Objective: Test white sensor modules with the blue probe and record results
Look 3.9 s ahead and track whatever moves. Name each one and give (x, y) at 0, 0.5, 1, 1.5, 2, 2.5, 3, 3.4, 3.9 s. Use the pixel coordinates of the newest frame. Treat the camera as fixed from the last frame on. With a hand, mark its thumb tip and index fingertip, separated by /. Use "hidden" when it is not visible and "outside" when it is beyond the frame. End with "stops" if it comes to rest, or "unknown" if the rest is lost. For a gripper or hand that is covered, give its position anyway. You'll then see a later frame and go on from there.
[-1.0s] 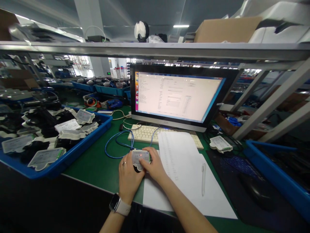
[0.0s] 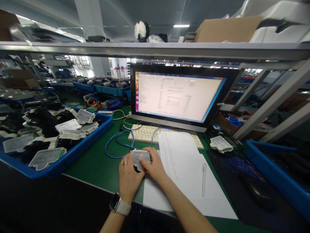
left hand: (141, 164)/(133, 152) (141, 164)/(134, 152) (141, 164)/(133, 152) (140, 164)/(133, 152) (136, 168)/(128, 152) (128, 152)/(128, 151) (135, 152)/(133, 147) (135, 152)/(134, 147) (136, 157)/(136, 150)
right hand: (142, 159)/(143, 152) (143, 160)/(143, 152) (143, 159)/(143, 152) (143, 159)/(143, 152) (146, 156)/(143, 151) (143, 166)/(143, 149) (143, 163)/(143, 148) (143, 162)/(144, 148) (233, 173)/(232, 163)

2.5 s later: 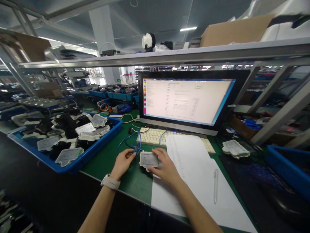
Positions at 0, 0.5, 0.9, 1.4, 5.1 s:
blue probe with cable: (136, 150) (143, 148) (145, 148) (144, 153) (131, 153)
black computer mouse: (282, 204) (282, 204) (282, 204) (282, 204) (244, 190)
left hand: (137, 154)/(136, 152) (143, 153)/(141, 148) (144, 153)/(143, 149) (144, 158)/(144, 152) (133, 153)/(133, 149)
right hand: (151, 167)/(151, 151) (151, 165)/(151, 151) (151, 164)/(152, 150) (249, 180)/(248, 169) (227, 181)/(232, 191)

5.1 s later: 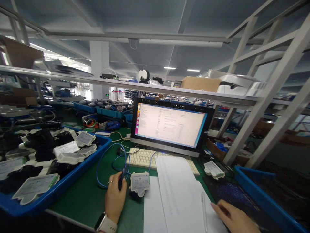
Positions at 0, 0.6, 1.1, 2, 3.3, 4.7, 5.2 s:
blue probe with cable: (122, 179) (127, 183) stops
white pen: (204, 210) (213, 201) (197, 214) (194, 219) (195, 219) outside (199, 216)
black computer mouse: (228, 214) (256, 224) stops
left hand: (124, 178)/(123, 173) (136, 194)/(137, 182) outside outside outside unknown
right hand: (214, 205)/(219, 217) (203, 201)/(207, 206) (181, 209)/(184, 213) (177, 213)/(184, 224) (179, 213)/(185, 225) (201, 232)/(191, 213) (183, 211)/(186, 217)

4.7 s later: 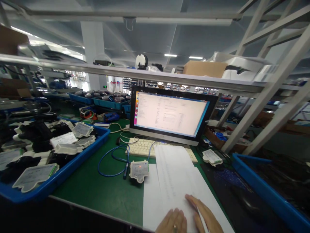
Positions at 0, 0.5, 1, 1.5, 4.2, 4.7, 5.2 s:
white sensor module: hidden hidden hidden hidden outside (307, 197) (225, 165)
white pen: (202, 220) (196, 197) (196, 199) (198, 200) (202, 192) stops
right hand: (196, 210)/(187, 194) (180, 193)/(182, 198) (180, 194)/(186, 204) (180, 193)/(187, 204) outside outside (243, 166)/(236, 171)

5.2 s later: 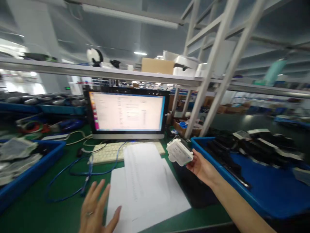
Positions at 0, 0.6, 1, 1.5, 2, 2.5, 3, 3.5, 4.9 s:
white sensor module: (180, 153) (102, 186) (103, 184) stops
right hand: (190, 150)/(188, 155) (113, 166)/(112, 177) (105, 183)/(105, 175) stops

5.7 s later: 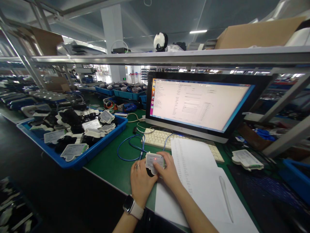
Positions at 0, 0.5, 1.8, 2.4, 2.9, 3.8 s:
blue probe with cable: (141, 155) (141, 155) (141, 150) (151, 151) (151, 152) (149, 156)
black computer mouse: hidden hidden (307, 230) (307, 230) (307, 230) (304, 222)
left hand: (152, 169)/(148, 161) (152, 169)/(148, 161) (141, 155)/(141, 152) (151, 155)/(151, 150) (150, 156)/(150, 150) (149, 161)/(151, 157)
right hand: (156, 162)/(157, 155) (156, 162)/(157, 156) (165, 157)/(158, 153) (166, 156)/(159, 153) (172, 158)/(164, 153) (287, 215)/(288, 205)

